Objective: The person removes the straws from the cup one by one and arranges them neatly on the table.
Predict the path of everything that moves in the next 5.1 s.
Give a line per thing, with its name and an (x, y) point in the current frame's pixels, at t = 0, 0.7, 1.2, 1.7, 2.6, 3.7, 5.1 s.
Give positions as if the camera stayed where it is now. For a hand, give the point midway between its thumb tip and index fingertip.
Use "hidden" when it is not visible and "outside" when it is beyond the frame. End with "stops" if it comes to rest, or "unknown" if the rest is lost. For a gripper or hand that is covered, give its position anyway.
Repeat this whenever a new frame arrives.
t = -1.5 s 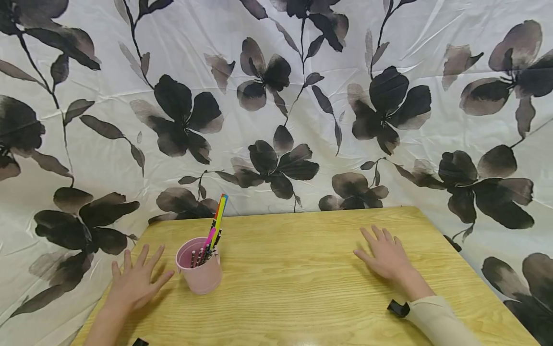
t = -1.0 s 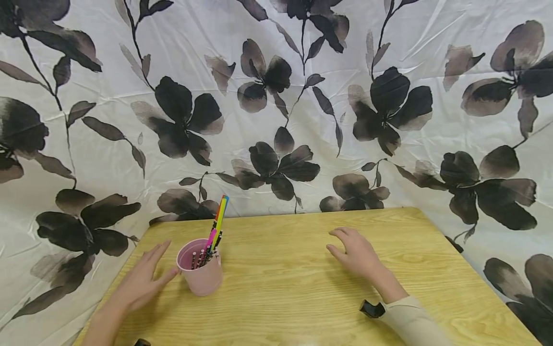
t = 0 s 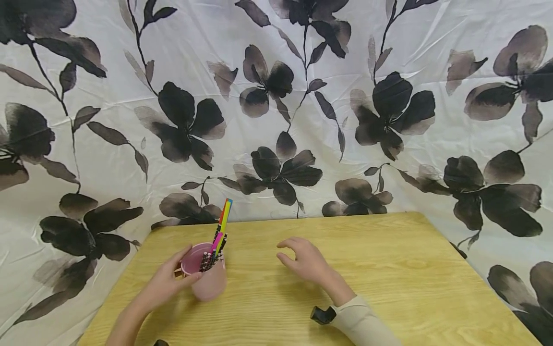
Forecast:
pink plastic cup: (205, 273) (216, 272) stops
pink straw: (213, 250) (213, 250) (222, 249) (225, 246) (280, 197) (273, 249) (265, 255)
left hand: (190, 256) (203, 255) stops
right hand: (268, 249) (230, 236) (218, 243) (227, 236) (287, 162) (269, 214) (260, 226)

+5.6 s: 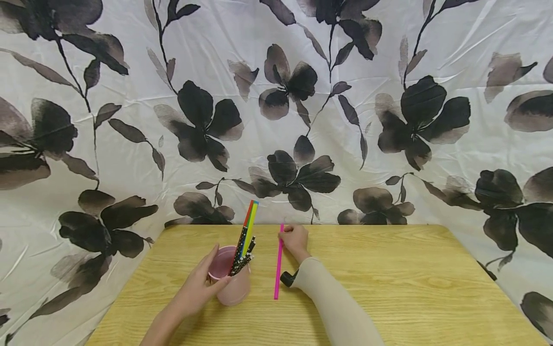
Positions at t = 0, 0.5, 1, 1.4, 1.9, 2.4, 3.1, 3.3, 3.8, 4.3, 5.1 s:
yellow straw: (248, 238) (248, 238) (248, 238) (248, 238) (248, 238) (245, 238) (243, 237) (244, 230) (274, 199) (296, 217) (294, 247)
right hand: (273, 231) (273, 227) (263, 211) (250, 222) (239, 229) (239, 226) (236, 222) (238, 213) (274, 174) (289, 184) (287, 218)

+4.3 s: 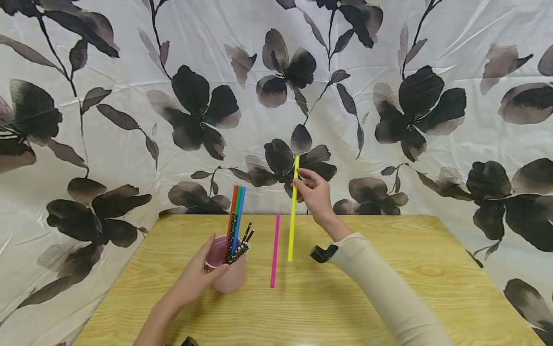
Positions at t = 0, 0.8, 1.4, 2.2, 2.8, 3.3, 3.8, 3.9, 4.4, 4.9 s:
yellow straw: (294, 208) (290, 237) (289, 246) (289, 250) stops
right hand: (287, 175) (283, 208) (280, 217) (279, 223) (278, 226) (279, 227) (279, 227) (279, 227) (279, 224) (255, 208)

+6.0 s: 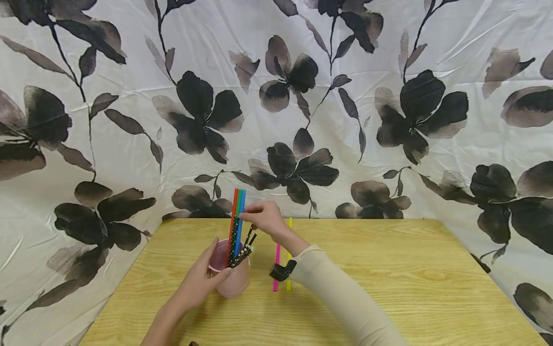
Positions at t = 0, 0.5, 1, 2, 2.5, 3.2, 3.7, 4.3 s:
blue straw: (239, 230) (245, 219) (272, 191) (301, 219) (304, 239) (305, 251) stops
right hand: (233, 214) (241, 200) (275, 165) (296, 191) (294, 212) (294, 225) (292, 228) (291, 229)

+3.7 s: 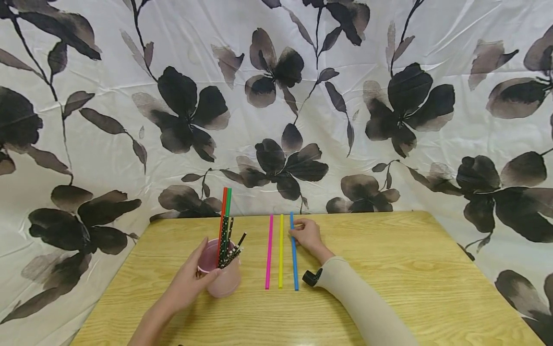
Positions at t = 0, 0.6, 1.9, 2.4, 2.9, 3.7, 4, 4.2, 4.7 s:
blue straw: (294, 252) (294, 252) (289, 257) (289, 259) (285, 266) stops
right hand: (283, 225) (282, 226) (283, 227) (283, 227) (271, 216) (223, 203) (221, 205) (220, 205) (225, 193)

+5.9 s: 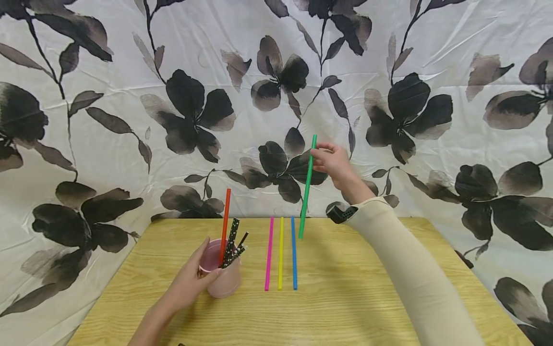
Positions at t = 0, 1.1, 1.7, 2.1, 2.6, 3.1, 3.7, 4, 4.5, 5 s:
green straw: (308, 187) (317, 234) (311, 244) (309, 252) stops
right hand: (304, 149) (300, 200) (298, 213) (297, 219) (298, 223) stops

